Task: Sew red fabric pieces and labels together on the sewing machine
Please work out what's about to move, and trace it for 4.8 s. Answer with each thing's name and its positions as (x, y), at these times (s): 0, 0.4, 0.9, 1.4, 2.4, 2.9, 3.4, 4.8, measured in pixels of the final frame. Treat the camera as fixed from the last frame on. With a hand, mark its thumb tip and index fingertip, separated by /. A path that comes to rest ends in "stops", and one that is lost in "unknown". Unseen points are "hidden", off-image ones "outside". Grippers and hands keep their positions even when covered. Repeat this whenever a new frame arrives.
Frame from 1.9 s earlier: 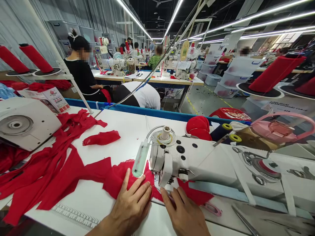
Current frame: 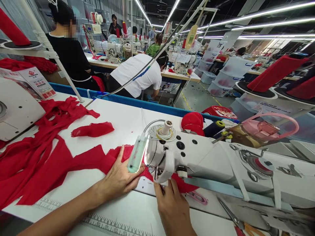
left hand: (139, 174)/(139, 177) (136, 172)/(144, 174) (120, 181)/(139, 171) (124, 168)/(138, 165) (139, 173)/(140, 179) (139, 174)/(144, 178) (135, 175)/(144, 179) (138, 177)/(140, 179)
right hand: (165, 187)/(157, 182) (180, 188)/(176, 181) (172, 191)/(166, 195) (185, 232)/(174, 214) (156, 197)/(143, 187) (154, 195)/(144, 186) (156, 196)/(143, 186) (157, 200)/(143, 192)

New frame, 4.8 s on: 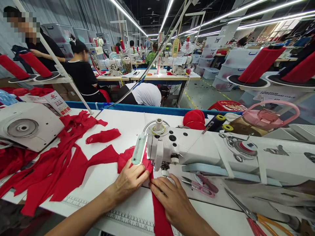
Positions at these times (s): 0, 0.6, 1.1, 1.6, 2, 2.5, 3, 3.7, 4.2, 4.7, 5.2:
left hand: (144, 172)/(146, 175) (147, 178)/(153, 175) (142, 171)/(153, 169) (142, 173)/(149, 177) (140, 177)/(152, 174) (142, 173)/(149, 176) (149, 178)/(151, 180) (140, 168)/(143, 166) (145, 170)/(149, 173) unknown
right hand: (164, 194)/(150, 186) (161, 194)/(150, 185) (165, 193)/(150, 179) (161, 194)/(149, 184) (162, 192)/(150, 182) (162, 194)/(149, 186) (163, 193)/(151, 185) (153, 183)/(159, 187) (166, 188)/(149, 180) (166, 193)/(153, 186) (165, 193)/(151, 179)

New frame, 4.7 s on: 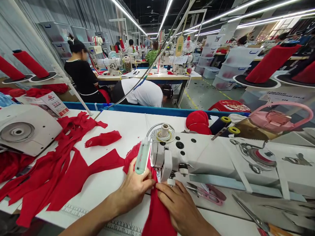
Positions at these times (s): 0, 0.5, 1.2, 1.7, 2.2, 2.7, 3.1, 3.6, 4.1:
red lace-trimmed fabric piece: (154, 178) (153, 180) (152, 178) (149, 177) (149, 174) (146, 176) (146, 173) (147, 171) (135, 162)
right hand: (170, 202)/(156, 194) (170, 201)/(154, 187) (167, 203)/(151, 187) (166, 207)/(151, 197) (166, 204)/(152, 189) (163, 205)/(149, 193) (163, 205)/(150, 196) (162, 204)/(151, 192) (165, 198)/(152, 184)

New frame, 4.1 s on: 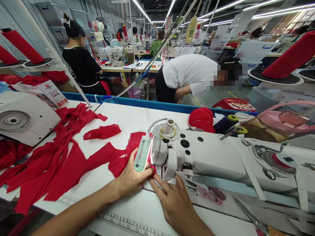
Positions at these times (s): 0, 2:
red lace-trimmed fabric piece: (134, 157) (132, 146)
left hand: (144, 174)/(150, 177) (143, 163)/(144, 169)
right hand: (163, 195)/(151, 181) (170, 182)/(162, 178)

